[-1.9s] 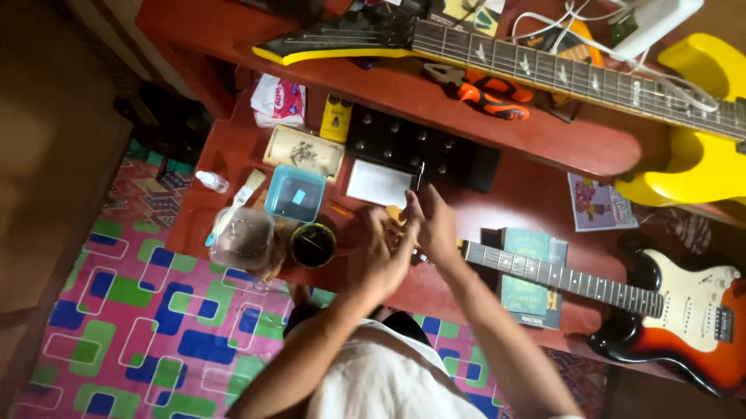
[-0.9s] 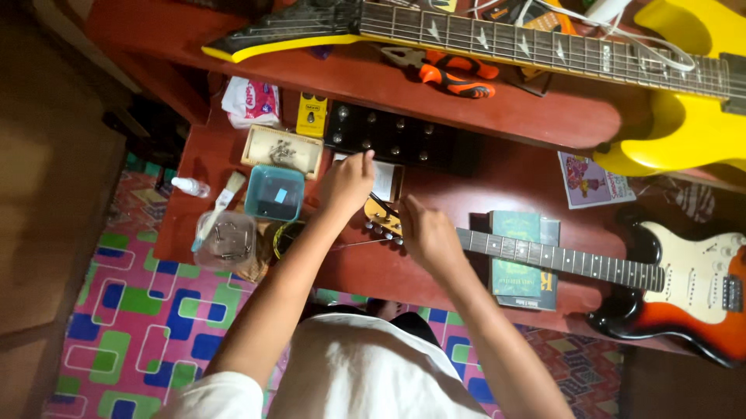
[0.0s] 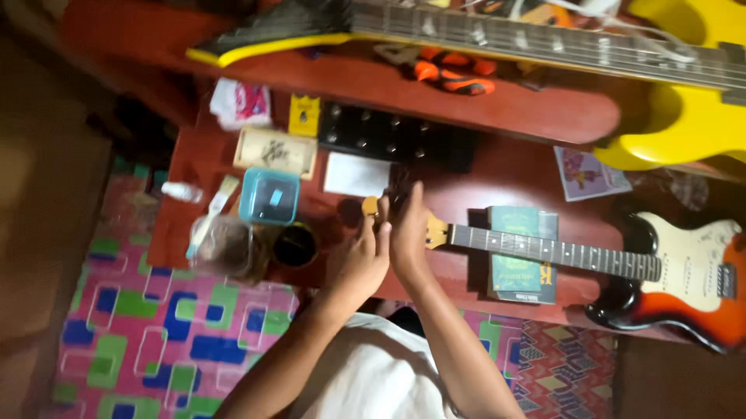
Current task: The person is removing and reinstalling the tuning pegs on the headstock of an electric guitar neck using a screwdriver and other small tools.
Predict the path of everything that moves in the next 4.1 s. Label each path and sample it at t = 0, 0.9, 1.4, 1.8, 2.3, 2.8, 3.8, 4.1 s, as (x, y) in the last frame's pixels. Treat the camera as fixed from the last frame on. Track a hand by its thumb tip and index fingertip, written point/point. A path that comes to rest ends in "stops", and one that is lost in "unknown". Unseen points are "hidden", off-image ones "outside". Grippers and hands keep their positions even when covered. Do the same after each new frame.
black T-handle socket wrench: (394, 204) (398, 221) (385, 214) (384, 210) (393, 217) (365, 228) (309, 261) (316, 255)
left hand: (391, 220)/(379, 230) (421, 158)/(411, 169) (391, 167)/(384, 180) (379, 215)/(367, 211) (381, 173)/(374, 196) (357, 140)/(366, 147) (280, 186)/(310, 199) (283, 180)/(317, 193)
right hand: (388, 198)/(401, 194) (398, 256)/(408, 237) (380, 210)/(389, 202) (382, 183)/(389, 154) (415, 218)/(426, 235) (389, 245)/(390, 245) (382, 231)/(384, 224) (383, 226)/(390, 222)

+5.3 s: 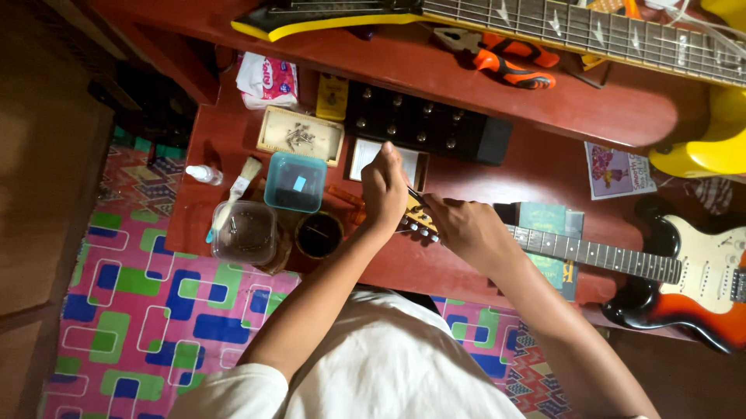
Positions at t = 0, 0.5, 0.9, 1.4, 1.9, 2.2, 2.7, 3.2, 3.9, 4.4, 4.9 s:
black T-handle socket wrench: (415, 196) (422, 200) (423, 199) (417, 207) (432, 211) (422, 203) (431, 202) (425, 208) (423, 189) (428, 205) (424, 213)
left hand: (387, 144)/(406, 177) (398, 146)/(411, 177) (404, 148)/(415, 163) (408, 140)/(409, 153) (428, 216)/(411, 207) (399, 195)/(403, 198) (419, 147)/(423, 160) (468, 148)/(464, 155) (427, 210)/(411, 217) (408, 173)/(399, 193) (482, 155)/(471, 166)
right hand: (436, 215)/(434, 210) (433, 218)/(432, 212) (435, 215)/(435, 211) (417, 207)/(428, 210) (452, 180)/(455, 128) (432, 177)/(449, 180) (462, 211)/(471, 232) (406, 245)/(419, 246) (409, 194)/(425, 183) (444, 192)/(462, 211) (410, 258)/(416, 245)

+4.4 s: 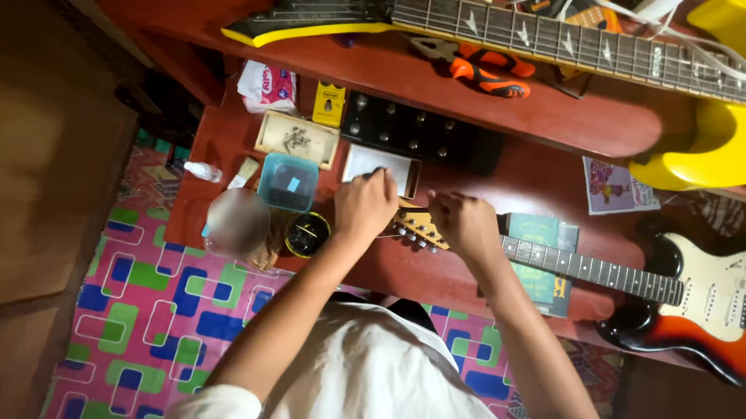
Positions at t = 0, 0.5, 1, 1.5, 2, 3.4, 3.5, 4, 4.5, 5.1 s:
black T-handle socket wrench: (410, 209) (409, 216) (316, 220) (327, 286) (383, 295) (416, 261) stops
small metal tuner nut with washer: hidden hidden hidden hidden hidden hidden hidden hidden (376, 255) (417, 250)
left hand: (388, 177)/(381, 196) (459, 161)/(450, 172) (337, 110)/(355, 147) (312, 202)/(329, 229) (367, 222)/(380, 245) (285, 189)/(286, 195) (285, 187)/(286, 194) (272, 179)/(275, 183) (376, 252)/(384, 252) (413, 250)/(417, 243)
right hand: (424, 197)/(442, 216) (388, 260)/(396, 248) (404, 238)/(411, 220) (402, 224)/(406, 215) (401, 294)/(408, 297) (422, 269)/(432, 283) (422, 268)/(431, 281) (426, 273)/(444, 280) (374, 260)/(383, 251) (416, 258)/(417, 246)

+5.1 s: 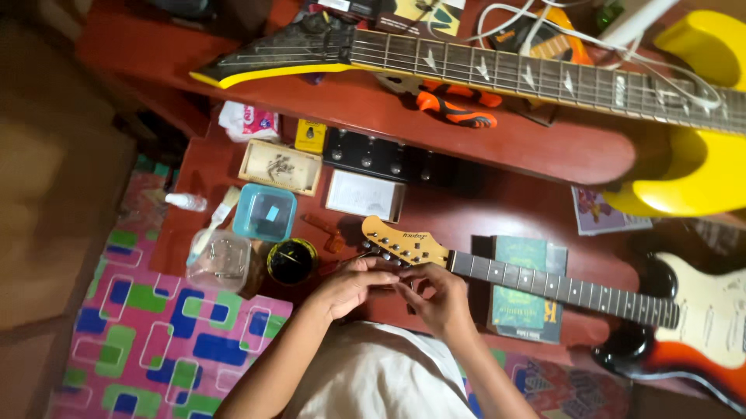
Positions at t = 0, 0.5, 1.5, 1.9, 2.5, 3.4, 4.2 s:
small metal tuner nut with washer: (399, 277) (400, 271) (376, 238) (379, 234) (372, 230) hidden (384, 240)
left hand: (396, 277)/(400, 269) (400, 275)/(394, 258) (373, 232)/(376, 227) (366, 233)/(374, 226) (364, 237)/(366, 234) (364, 235)/(361, 227) (375, 239)/(374, 234)
right hand: (397, 286)/(397, 274) (399, 281)/(402, 268) (413, 265)/(417, 259) (388, 246)/(387, 238) (367, 234)/(364, 226) (357, 232)/(360, 232) (400, 287)/(421, 287)

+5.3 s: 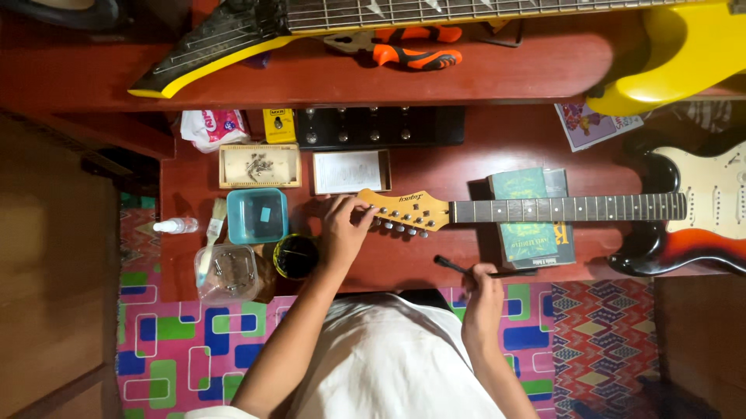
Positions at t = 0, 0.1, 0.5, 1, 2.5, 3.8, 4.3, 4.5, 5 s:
black T-handle socket wrench: (478, 272) (485, 269) (435, 210) (416, 190) (390, 194) (361, 216) (369, 200) (364, 199) (377, 210)
left hand: (378, 210)/(365, 206) (374, 210)/(369, 210) (373, 211)/(371, 207) (371, 209)/(365, 210) (374, 211)/(370, 202) (345, 159)/(346, 156) (365, 223)/(361, 224) (339, 203)/(350, 215) (388, 138)/(394, 149)
right hand: (475, 267)/(473, 279) (482, 260)/(476, 270) (433, 202)/(431, 196) (399, 183)/(397, 179) (389, 196)/(396, 191) (360, 203)/(376, 198) (359, 165)/(378, 144) (375, 163)/(387, 167) (375, 243)/(386, 242)

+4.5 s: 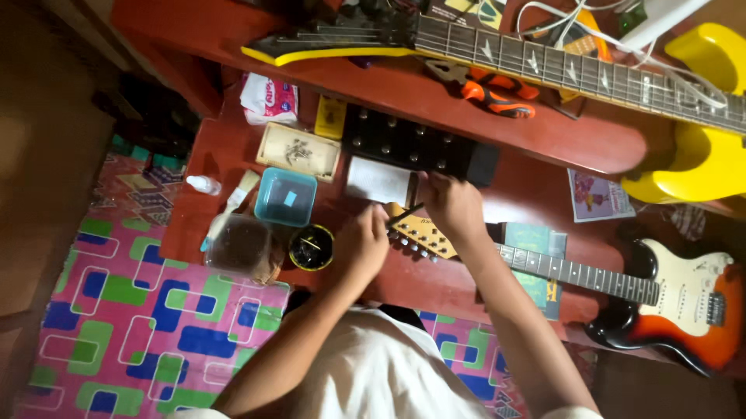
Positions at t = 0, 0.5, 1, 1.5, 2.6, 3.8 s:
black T-handle socket wrench: (404, 214) (414, 227) (398, 232) (408, 211) (405, 234) (341, 222)
left hand: (384, 210)/(387, 225) (437, 166)/(437, 177) (445, 192)/(419, 188) (398, 209)/(396, 220) (470, 173)/(471, 173) (334, 134)/(344, 153)
right hand: (421, 184)/(428, 191) (405, 257)/(413, 258) (395, 206)/(405, 216) (408, 188)/(423, 196) (405, 224)/(415, 217) (401, 235)/(404, 222)

